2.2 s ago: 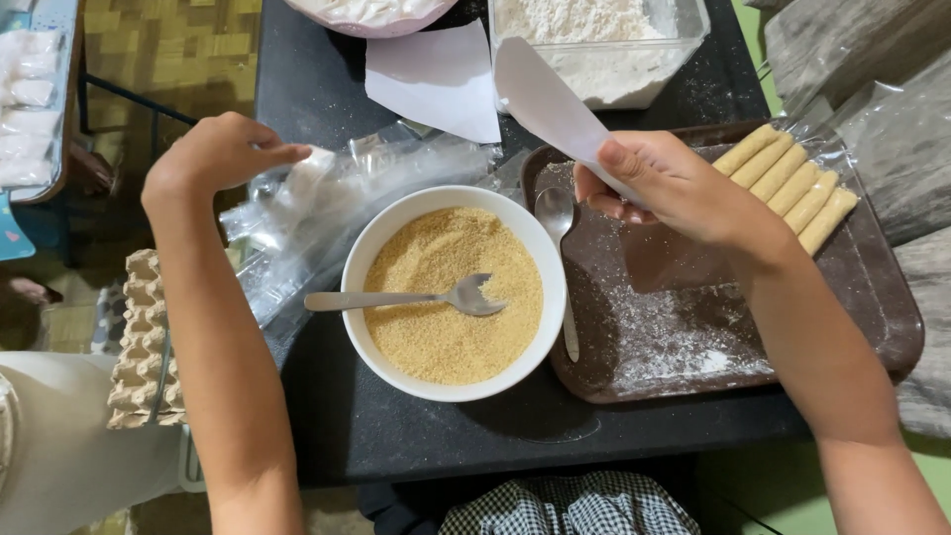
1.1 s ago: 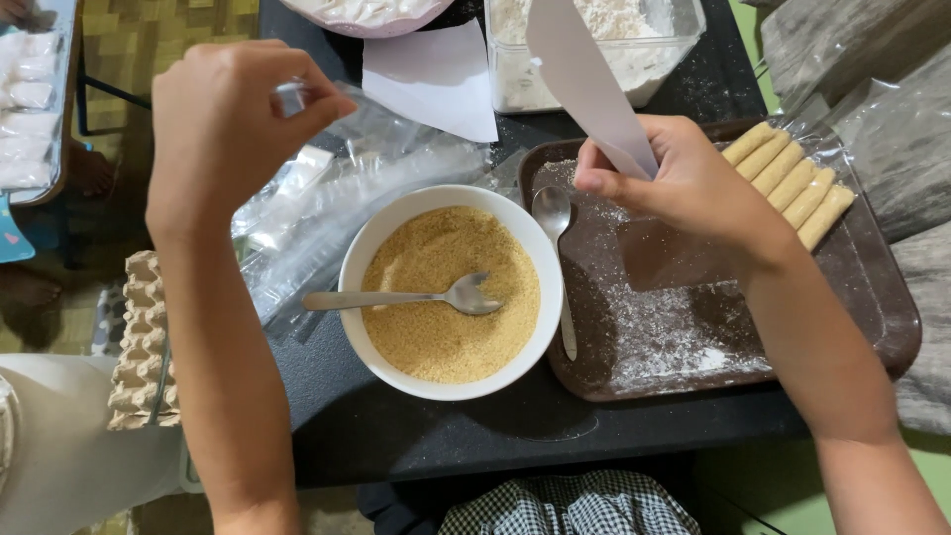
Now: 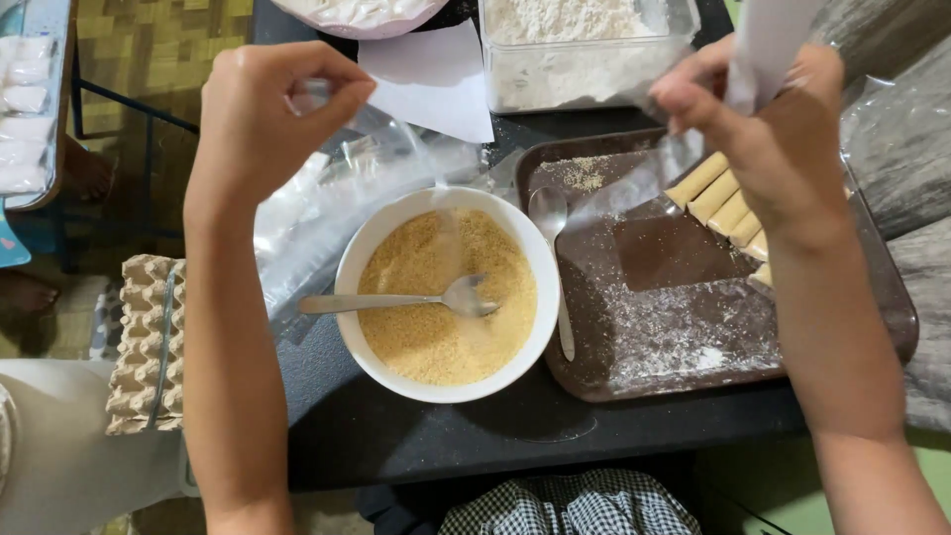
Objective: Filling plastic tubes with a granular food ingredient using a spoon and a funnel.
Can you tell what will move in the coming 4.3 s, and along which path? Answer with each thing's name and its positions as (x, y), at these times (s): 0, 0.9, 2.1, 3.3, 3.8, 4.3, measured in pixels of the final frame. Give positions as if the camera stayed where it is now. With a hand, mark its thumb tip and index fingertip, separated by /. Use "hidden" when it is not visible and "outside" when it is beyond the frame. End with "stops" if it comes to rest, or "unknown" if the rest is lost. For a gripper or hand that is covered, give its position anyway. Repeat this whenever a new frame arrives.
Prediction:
white paper funnel: (765, 45) (785, 46) (680, 63) (717, 70) (934, 24) (800, 79)
clear plastic tube bag: (639, 181) (658, 186) (640, 197) (655, 198) (676, 175) (706, 302)
clear plastic tube bag: (423, 171) (414, 214) hidden hidden hidden hidden
left hand: (365, 85)/(367, 90) (363, 213)/(364, 207) (394, 118)/(400, 117) (447, 126)/(441, 133) (505, 313)/(500, 330) (613, 309)/(584, 272)
right hand: (662, 87)/(666, 98) (676, 79)/(687, 95) (634, 142)/(634, 150) (694, 164)/(688, 156) (857, 41)/(889, 88) (684, 206)/(674, 200)

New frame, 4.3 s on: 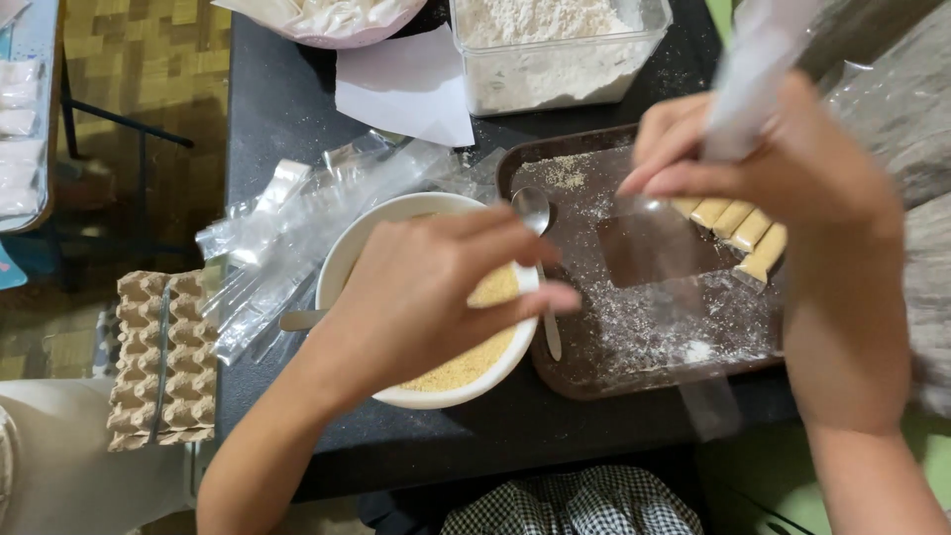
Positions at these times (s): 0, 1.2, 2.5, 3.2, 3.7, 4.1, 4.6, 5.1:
white paper funnel: (755, 71) (370, 115) (382, 167) (403, 227) (431, 203) (429, 187) (437, 203) (469, 165)
clear plastic tube bag: (676, 297) (593, 289) (613, 271) (577, 245) (608, 277) (630, 281) (671, 277) (710, 291)
left hand: (574, 309)/(550, 273) (469, 148)/(447, 135) (482, 166)/(479, 138) (501, 201)/(507, 187) (538, 223)/(552, 189) (523, 200)/(543, 182) (510, 216)/(533, 196) (456, 154)/(464, 150)
right hand: (650, 202)/(641, 197) (575, 242)/(575, 222) (581, 220)/(565, 193) (578, 187)/(566, 164) (563, 207)/(555, 189) (564, 230)/(542, 183) (559, 222)/(542, 190) (577, 210)/(557, 180)

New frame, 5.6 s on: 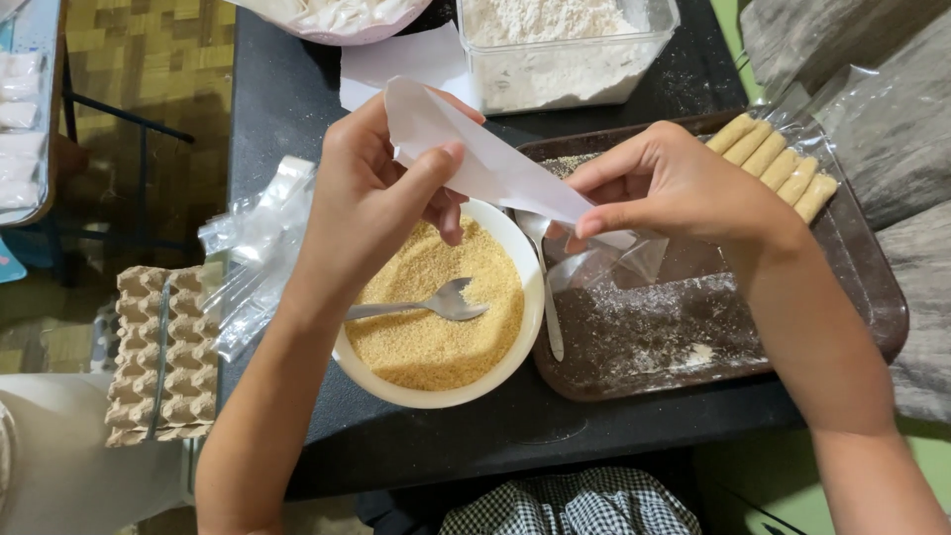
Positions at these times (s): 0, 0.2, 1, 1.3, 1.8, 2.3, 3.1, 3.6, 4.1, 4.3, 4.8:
white paper funnel: (478, 160) (486, 161) (877, 9) (802, 36) (528, 193) (506, 220) (489, 278) (486, 280) (482, 281) (478, 278) (468, 216)
large metal spoon: (404, 306) (404, 306) (405, 311) (420, 313) (400, 242) (419, 285) (403, 267) (413, 281) stops
clear plastic tube bag: (624, 260) (626, 264) (696, 140) (674, 201) (705, 268) (695, 291) (665, 314) (668, 313) (667, 315) (667, 317) (615, 313)
left hand: (461, 143)/(480, 134) (466, 140)/(476, 118) (356, 296)/(361, 294) (383, 304)/(384, 304) (356, 218)/(351, 257) (398, 278)/(389, 294) (380, 270)/(370, 267) (387, 283)/(388, 283) (386, 283)/(379, 289) (385, 286)/(385, 280) (374, 286)/(365, 281)
right hand: (577, 239)/(543, 208) (579, 237)/(549, 218) (934, 4)/outside outside (602, 249)/(581, 241) (572, 279)/(559, 262) (556, 324)/(527, 304) (556, 323)/(525, 305) (553, 322)/(524, 307) (552, 321)/(523, 305) (542, 290)/(515, 271)

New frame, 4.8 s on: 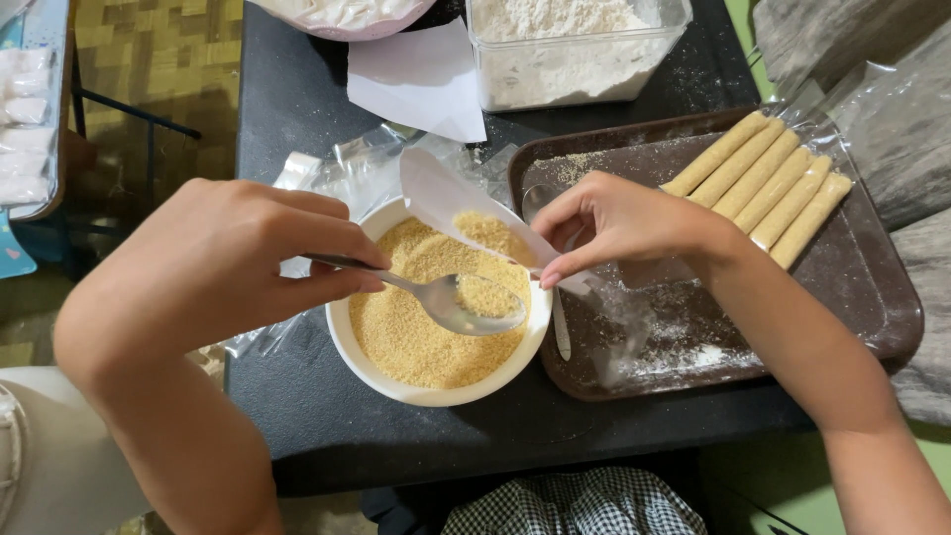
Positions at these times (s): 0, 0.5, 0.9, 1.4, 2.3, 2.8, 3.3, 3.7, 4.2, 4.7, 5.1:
white paper funnel: (473, 215) (490, 193) (479, 194) (482, 276) (475, 290) (474, 221) (549, 154) (492, 174) (472, 202) (461, 232) (471, 192)
large metal spoon: (412, 287) (415, 291) (415, 294) (418, 292) (425, 300) (407, 296) (384, 226) (431, 252) (434, 282) (414, 278) (416, 276)
clear plastic tube bag: (621, 315) (591, 305) (598, 302) (605, 312) (605, 317) (597, 304) (567, 277) (585, 296) stops
left hand: (377, 286)/(368, 281) (387, 294)/(379, 289) (392, 299)/(377, 294) (389, 290)/(385, 283) (375, 283)/(380, 274) (369, 283)/(363, 277) (351, 211)/(321, 254) (380, 209)/(371, 259) (420, 287)/(421, 279) (397, 278)/(383, 277) (392, 280)/(394, 275)
right hand: (547, 291)/(520, 271) (554, 276)/(528, 253) (555, 277)/(527, 256) (559, 326)/(522, 306) (560, 334)/(523, 315) (559, 289)/(531, 272) (563, 255)/(530, 219) (555, 264)/(527, 239) (548, 277)/(526, 251) (543, 303)/(509, 265) (552, 283)/(513, 239)

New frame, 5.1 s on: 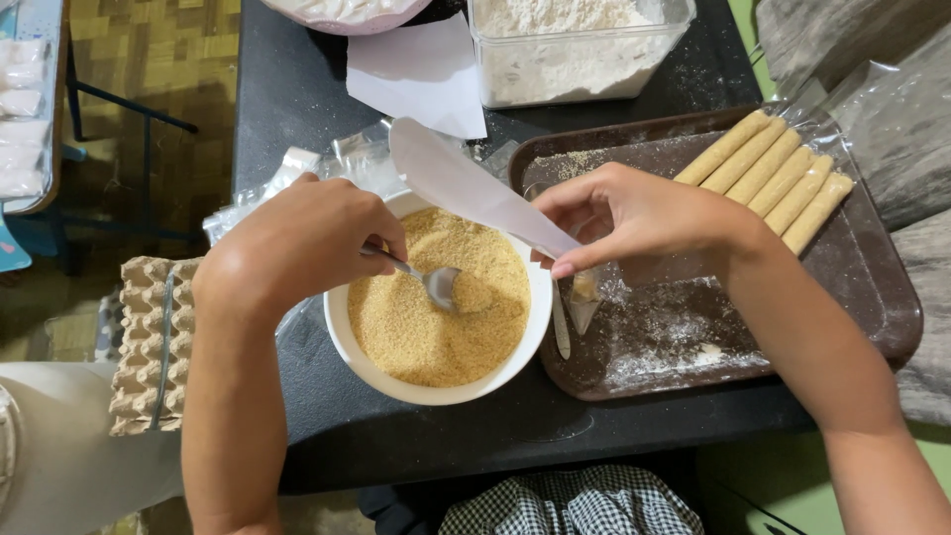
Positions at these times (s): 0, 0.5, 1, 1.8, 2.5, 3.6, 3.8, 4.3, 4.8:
white paper funnel: (473, 189) (493, 158) (458, 237) (461, 287) (456, 284) (468, 206) (492, 169) (655, 86) (782, 74)
large metal spoon: (416, 273) (413, 272) (395, 278) (395, 287) (390, 294) (382, 256) (377, 240) (374, 220) (421, 238)
clear plastic tube bag: (582, 293) (580, 290) (579, 301) (580, 314) (582, 312) (574, 299) (571, 290) (591, 245) (638, 229)
left hand: (392, 277)/(394, 272) (389, 268)/(378, 274) (359, 283)/(371, 274) (353, 279)/(363, 275) (348, 275)/(341, 274) (348, 257)/(354, 254) (332, 244)/(350, 242) (295, 216)/(284, 254) (367, 210)/(378, 259)
right hand: (553, 281)/(514, 237) (554, 258)/(529, 246) (544, 291)/(513, 269) (543, 328)/(504, 306) (544, 329)/(510, 309) (540, 291)/(513, 260) (543, 271)/(519, 238) (609, 208)/(596, 165) (731, 126)/(719, 86)

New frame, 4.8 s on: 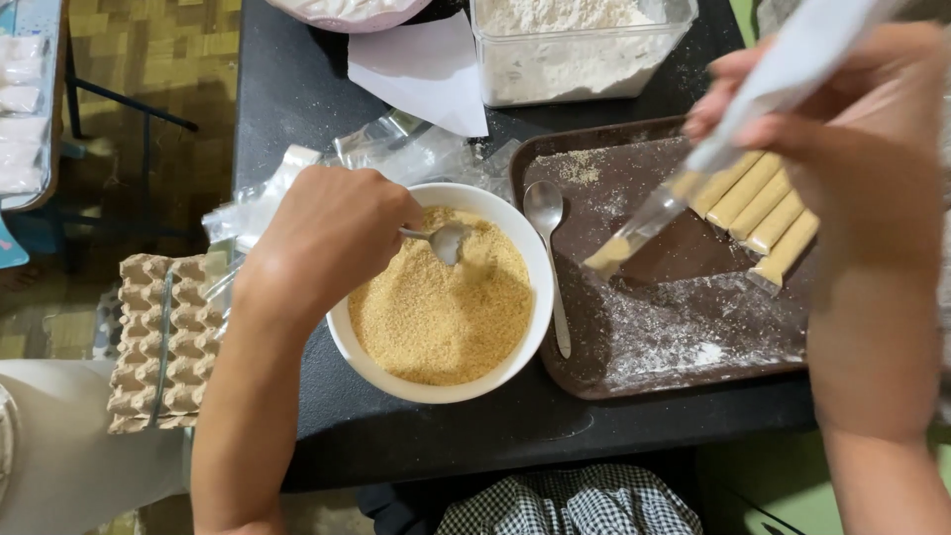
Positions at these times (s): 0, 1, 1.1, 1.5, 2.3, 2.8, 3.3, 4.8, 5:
white paper funnel: (788, 71) (470, 217) (461, 228) (452, 263) (456, 270) (450, 257) (448, 219) (464, 187) (468, 220)
large metal spoon: (423, 235) (403, 276) (396, 281) (385, 285) (392, 285) (383, 276) (389, 296) (396, 291) (396, 292)
clear plastic tube bag: (642, 226) (619, 285) (615, 289) (604, 298) (606, 300) (610, 296) (615, 290) stops
left hand: (369, 206)/(380, 256) (367, 272)/(386, 274) (362, 277)/(380, 279) (322, 280)/(358, 271) (330, 272)/(370, 272) (321, 266)/(357, 263) (326, 287)/(370, 287) (335, 288)/(371, 281) (335, 288)/(371, 285)
right hand: (736, 123)/(724, 83) (557, 281)/(527, 242) (544, 288)/(516, 248) (535, 312)/(501, 269) (535, 320)/(498, 285) (540, 313)/(503, 281) (534, 289)/(506, 258) (527, 263)/(508, 261) (547, 260)/(520, 277)

